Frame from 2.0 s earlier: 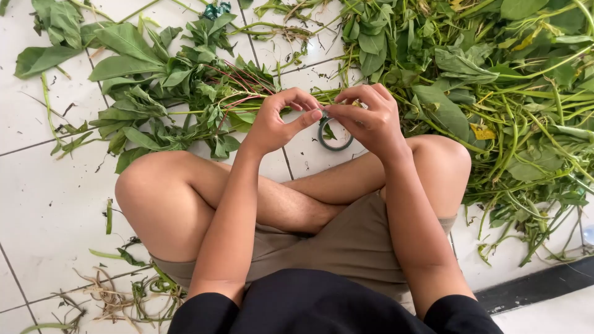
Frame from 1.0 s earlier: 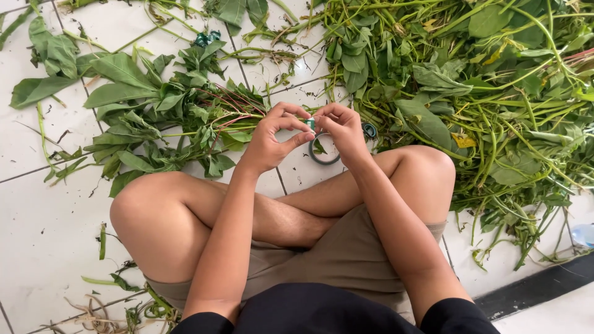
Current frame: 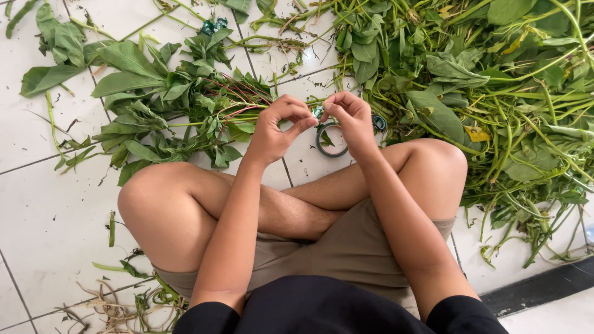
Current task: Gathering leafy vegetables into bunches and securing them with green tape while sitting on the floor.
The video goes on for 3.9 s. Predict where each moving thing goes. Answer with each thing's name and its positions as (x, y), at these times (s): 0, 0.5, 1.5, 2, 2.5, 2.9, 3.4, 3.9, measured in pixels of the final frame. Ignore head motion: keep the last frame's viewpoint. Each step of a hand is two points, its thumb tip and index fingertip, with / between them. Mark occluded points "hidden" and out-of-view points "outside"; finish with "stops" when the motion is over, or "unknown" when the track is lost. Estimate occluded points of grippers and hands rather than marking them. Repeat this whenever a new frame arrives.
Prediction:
left hand: (318, 121)/(315, 119) (315, 119)/(313, 117) (315, 120)/(311, 121) (320, 130)/(317, 132) (321, 129)/(318, 132) (320, 129)/(317, 132) (322, 128)/(320, 131) (327, 135)/(324, 137)
right hand: (325, 106)/(323, 105) (331, 112)/(327, 109) (320, 121)/(321, 119) (327, 114)/(327, 116) (326, 113)/(322, 114) (325, 110)/(322, 111) (343, 108)/(334, 105) (337, 99)/(339, 105)

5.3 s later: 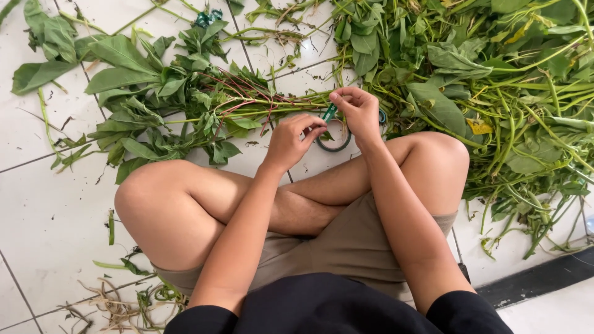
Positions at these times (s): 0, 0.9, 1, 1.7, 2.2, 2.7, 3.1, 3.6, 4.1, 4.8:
strip of green tape: (329, 111) (351, 101) (361, 88) (364, 79) (385, 63) (382, 65) (377, 65) (340, 91) (311, 115) (313, 107)
bunch of leafy greens with red and green stems: (200, 100) (200, 100) (200, 100) (200, 100) (200, 100) (200, 100) (200, 100) (177, 110) stops
left hand: (326, 128)/(326, 129) (348, 140)/(345, 129) (345, 144)/(350, 138) (315, 112)/(317, 114) (319, 36)/(323, 28) (324, 110)/(325, 114) (324, 8)/(315, 18) (291, 114)/(287, 93) (289, 109)/(289, 92) (304, 97)/(297, 99)
right hand: (330, 96)/(333, 95) (362, 78)/(363, 78) (373, 69)/(374, 69) (373, 64)/(375, 62) (404, 45)/(403, 45) (398, 48)/(398, 48) (394, 50)/(393, 49) (341, 76)/(343, 69) (308, 104)/(308, 101) (312, 97)/(314, 82)

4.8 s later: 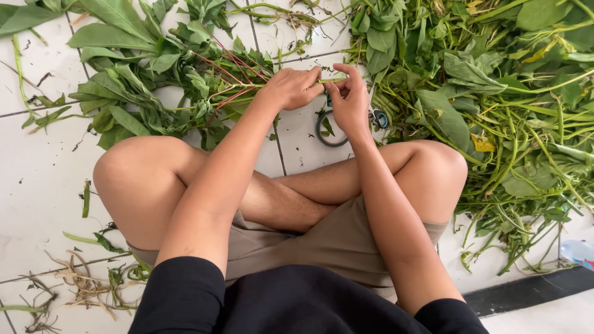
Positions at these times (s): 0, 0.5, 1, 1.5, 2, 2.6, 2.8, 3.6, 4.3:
strip of green tape: (329, 95) (328, 84) (327, 85) (324, 89) (326, 94) (328, 85) (325, 89) (325, 92) (316, 39)
left hand: (320, 83)/(311, 83) (316, 80)/(310, 80) (326, 79)/(312, 83) (323, 81)/(311, 88) (318, 67)/(308, 70) (320, 82)/(310, 77) (317, 85)/(309, 80) (323, 85)/(321, 81) (316, 28)/(309, 28)
right hand: (330, 84)/(335, 68) (327, 91)/(342, 61) (330, 88)/(345, 59) (327, 86)/(358, 62) (331, 98)/(350, 79) (331, 92)/(350, 58) (328, 98)/(348, 60) (324, 104)/(351, 56) (340, 95)/(346, 74)

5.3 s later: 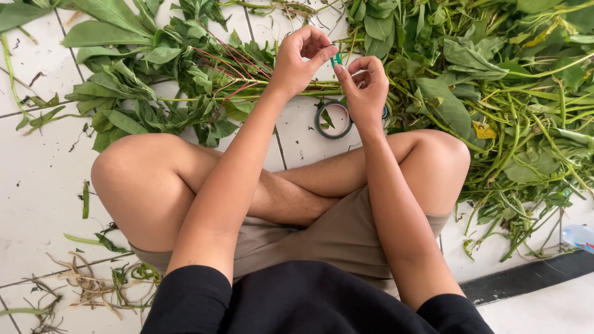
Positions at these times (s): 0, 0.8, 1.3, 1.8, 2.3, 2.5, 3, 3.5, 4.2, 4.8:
strip of green tape: (336, 59) (332, 67) (334, 73) (332, 76) (331, 83) (331, 88) (326, 85) stops
left hand: (337, 51)/(329, 50) (331, 53)/(326, 53) (333, 57)/(327, 56) (332, 57)/(326, 56) (332, 66)/(328, 64) (329, 70)/(326, 69) (322, 67)/(322, 68) (326, 69)/(325, 70) (324, 68)/(323, 67) (323, 71)/(322, 73)
right hand: (338, 70)/(350, 72) (332, 87)/(339, 85) (334, 97)/(332, 93) (342, 106)/(334, 93) (334, 107)/(330, 105) (332, 110)/(329, 109) (331, 115)/(328, 114) (336, 91)/(337, 81) (330, 97)/(333, 94) (331, 102)/(331, 98)

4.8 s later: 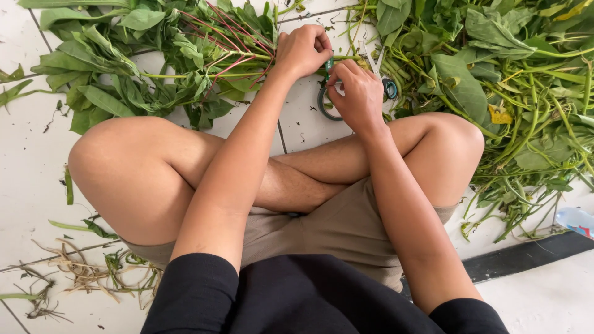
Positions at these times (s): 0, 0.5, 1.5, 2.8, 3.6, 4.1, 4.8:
strip of green tape: (329, 66) (327, 68) (326, 70) (325, 76) (325, 78) (328, 73) (333, 67)
left hand: (326, 53)/(325, 55) (326, 54)/(326, 56) (323, 59)/(323, 57) (325, 59)/(321, 60) (308, 62)/(316, 56) (306, 60)/(319, 51) (312, 63)/(325, 37)
right hand: (334, 88)/(334, 83) (331, 90)/(328, 78) (329, 95)/(328, 87) (330, 96)/(333, 94) (325, 98)/(331, 96) (331, 87)/(335, 90) (338, 88)/(339, 88)

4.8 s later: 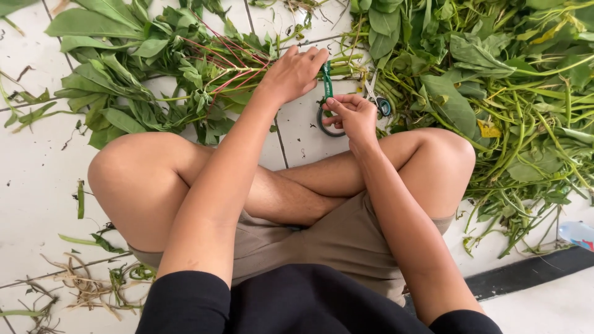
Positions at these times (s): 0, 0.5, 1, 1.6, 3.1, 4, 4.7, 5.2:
strip of green tape: (328, 81) (327, 78) (324, 77) (328, 84) (330, 83) (321, 113) (313, 152) (318, 128)
bunch of leafy greens with red and green stems: (186, 76) (183, 76) (183, 77) (183, 74) (186, 74) (180, 78) (178, 88) (181, 84)
left hand: (308, 78)/(320, 53) (313, 82)/(319, 60) (310, 83)/(313, 62) (311, 89)/(322, 65) (312, 91)/(327, 65) (307, 116)/(326, 99) (300, 152)/(318, 142) (309, 134)/(312, 114)
right hand: (332, 100)/(333, 101) (332, 97)/(332, 95) (335, 95)/(327, 97) (343, 84)/(332, 111) (342, 87)/(326, 97) (327, 101)/(328, 109) (320, 137)/(317, 134) (321, 112)/(325, 114)

